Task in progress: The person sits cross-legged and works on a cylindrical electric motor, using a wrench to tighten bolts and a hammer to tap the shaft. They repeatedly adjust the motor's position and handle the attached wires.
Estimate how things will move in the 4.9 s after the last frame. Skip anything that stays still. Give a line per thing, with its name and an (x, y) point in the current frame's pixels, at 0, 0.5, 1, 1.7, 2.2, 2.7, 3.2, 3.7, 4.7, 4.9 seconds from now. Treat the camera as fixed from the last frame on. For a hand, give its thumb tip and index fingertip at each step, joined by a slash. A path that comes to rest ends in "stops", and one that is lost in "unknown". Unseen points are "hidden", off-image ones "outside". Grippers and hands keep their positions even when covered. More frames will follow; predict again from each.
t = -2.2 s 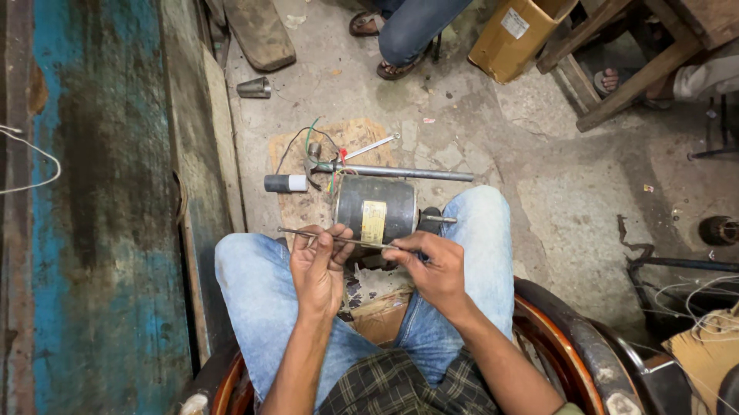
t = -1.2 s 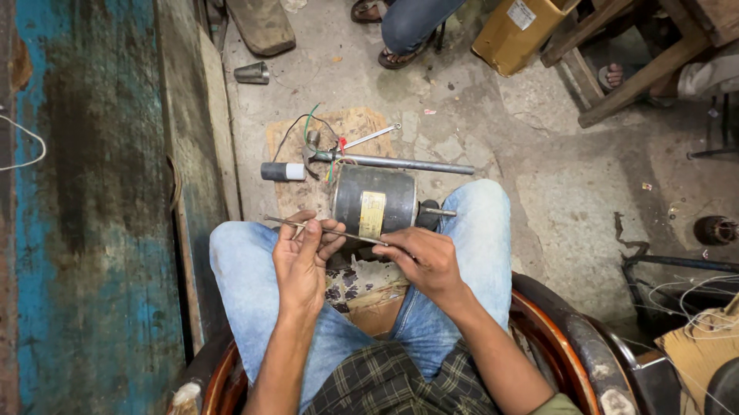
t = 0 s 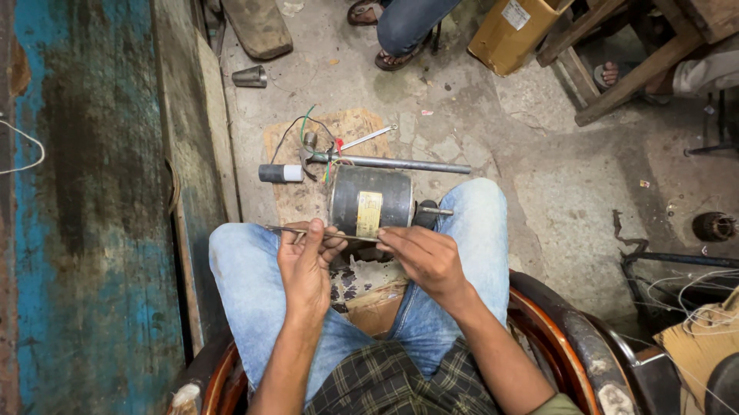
long thin metal bolt rod: (329, 235) (334, 238) (334, 236) (331, 235) (328, 234) (331, 231) (327, 233) (329, 231) (317, 226) (317, 225)
left hand: (315, 225)/(316, 225) (321, 228)/(324, 218) (326, 233)/(326, 227) (322, 226)/(325, 228) (339, 235)/(337, 227) (340, 232)/(339, 230) (338, 230)/(335, 229) (343, 232)/(345, 226) (332, 227)/(335, 219) (329, 227)/(333, 214)
right hand: (381, 248)/(383, 233) (382, 246)/(397, 260) (384, 248)/(381, 237) (376, 252)/(381, 238) (383, 242)/(379, 238) (378, 252)/(380, 236) (376, 251)/(378, 238) (384, 240)/(387, 257) (374, 239)/(375, 230) (373, 235)/(374, 232)

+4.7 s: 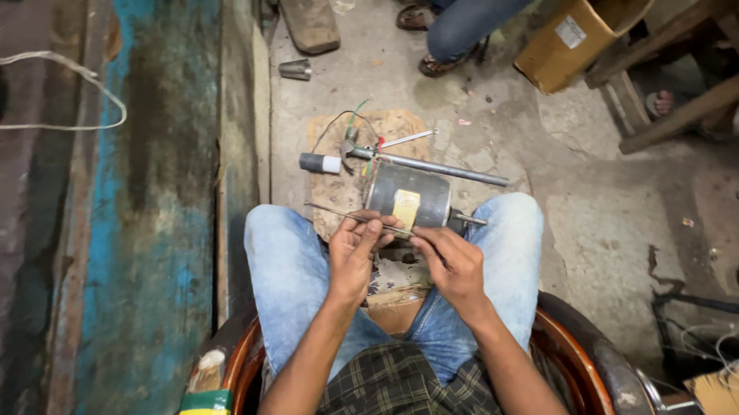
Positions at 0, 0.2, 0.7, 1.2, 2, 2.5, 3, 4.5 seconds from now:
long thin metal bolt rod: (363, 219) (362, 218) (252, 183) outside hidden hidden hidden hidden
silver ring wrench: (408, 138) (408, 138) (408, 138) (408, 138) (408, 138) (408, 138) (408, 138) (398, 151)
left hand: (376, 222)/(379, 215) (373, 221)/(377, 210) (312, 219)/(307, 180) (353, 209)/(362, 206) (381, 212)/(365, 193) (410, 216)/(368, 190) (411, 228)/(358, 194) (388, 180)/(364, 159)
right hand: (418, 238)/(420, 230) (416, 235)/(417, 232) (319, 214)/(323, 218) outside (467, 205)/(477, 193) (451, 219)/(460, 197) (439, 231)/(448, 213) (417, 147)/(415, 138)

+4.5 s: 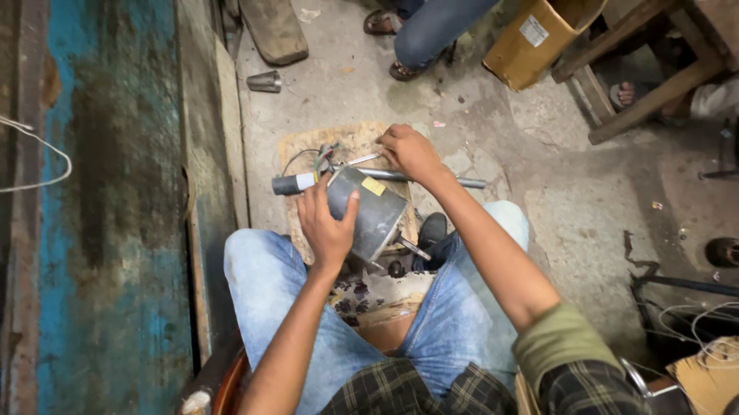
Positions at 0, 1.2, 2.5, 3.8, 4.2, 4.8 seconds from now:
silver ring wrench: (365, 158) (394, 191) (407, 224) (401, 231) (383, 229) (389, 235)
left hand: (355, 193)/(328, 173) (351, 192)/(328, 173) (379, 248)/(362, 190) (382, 245)/(362, 193) stops
right hand: (383, 154)/(381, 145) (398, 190)/(388, 168) (411, 206)/(397, 209) (425, 249)/(410, 256) (413, 256)/(395, 233) (428, 241)/(408, 230)

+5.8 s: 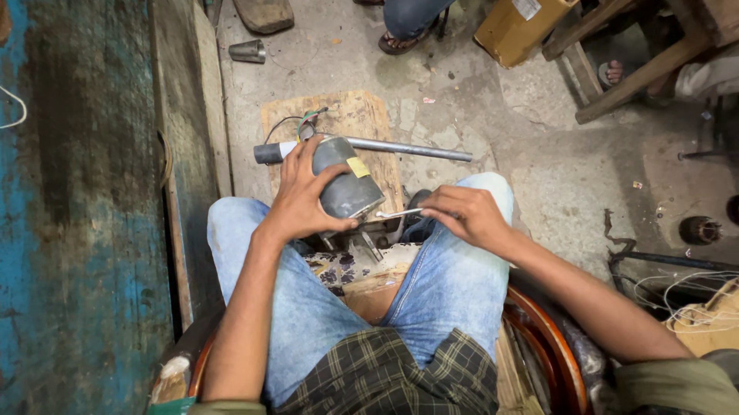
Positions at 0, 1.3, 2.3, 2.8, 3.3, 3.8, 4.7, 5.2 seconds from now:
grey cylindrical electric motor: (343, 180) (352, 174) (354, 176) (353, 175) (353, 175) (352, 175) (360, 173) (358, 168)
silver ring wrench: (413, 211) (412, 187) (397, 218) (399, 213) (394, 210) (394, 209) (340, 257) (329, 248)
left hand: (351, 228)/(347, 172) (373, 213)/(362, 155) (358, 165)/(322, 134) (358, 165)/(316, 136) (360, 165)/(317, 137) (359, 164)/(316, 138) (372, 163)/(329, 133) (369, 159)/(326, 129)
right hand: (424, 214)/(421, 205) (425, 183)/(428, 172) (404, 221)/(409, 211) (405, 217)/(409, 204) (401, 214)/(414, 204) (402, 210)/(423, 204) (325, 305)/(316, 296) (334, 265)/(321, 264)

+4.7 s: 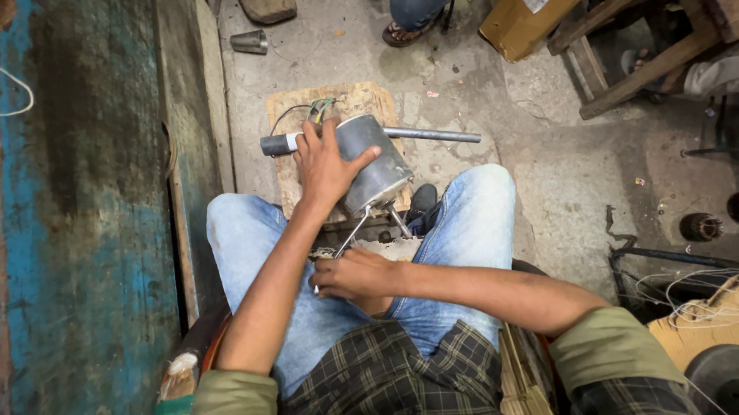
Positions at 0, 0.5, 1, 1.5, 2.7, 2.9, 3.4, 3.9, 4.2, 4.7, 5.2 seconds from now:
silver ring wrench: (343, 247) (332, 238) (352, 233) (347, 241) (347, 242) (348, 257) (2, 241) hidden hidden hidden hidden
left hand: (377, 153)/(335, 122) (374, 149)/(332, 118) (373, 147)/(332, 117) (373, 147)/(331, 117) (365, 144)/(330, 120) (366, 143)/(331, 121) (352, 145)/(319, 122) (354, 146)/(317, 123) (345, 145)/(320, 125) (341, 156)/(310, 151) (338, 152)/(316, 149)
right hand: (327, 294)/(319, 285) (337, 256)/(323, 254) (366, 225)/(371, 219) (356, 232)/(345, 230) (354, 225)/(351, 222) (363, 237)/(356, 235) (86, 382)/(22, 403) outside (333, 181)/(329, 170) (385, 197)/(390, 203) (394, 192)/(396, 191)

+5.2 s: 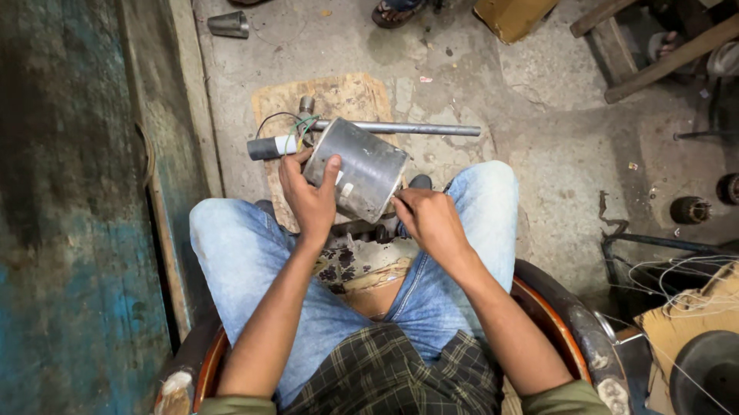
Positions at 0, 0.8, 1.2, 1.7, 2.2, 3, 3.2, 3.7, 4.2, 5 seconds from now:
left hand: (336, 160)/(312, 157) (313, 173)/(312, 174) (312, 174)/(311, 175) (312, 173)/(311, 175) (312, 173)/(309, 175) (309, 175)/(310, 174) stops
right hand: (396, 203)/(398, 201) (408, 190)/(415, 187) (406, 190)/(408, 184) (406, 189)/(409, 185) (406, 191)/(410, 188) (407, 189)/(416, 189) (410, 192)/(420, 193) (411, 194)/(415, 190) (416, 197)/(414, 196) (412, 201)/(415, 195)

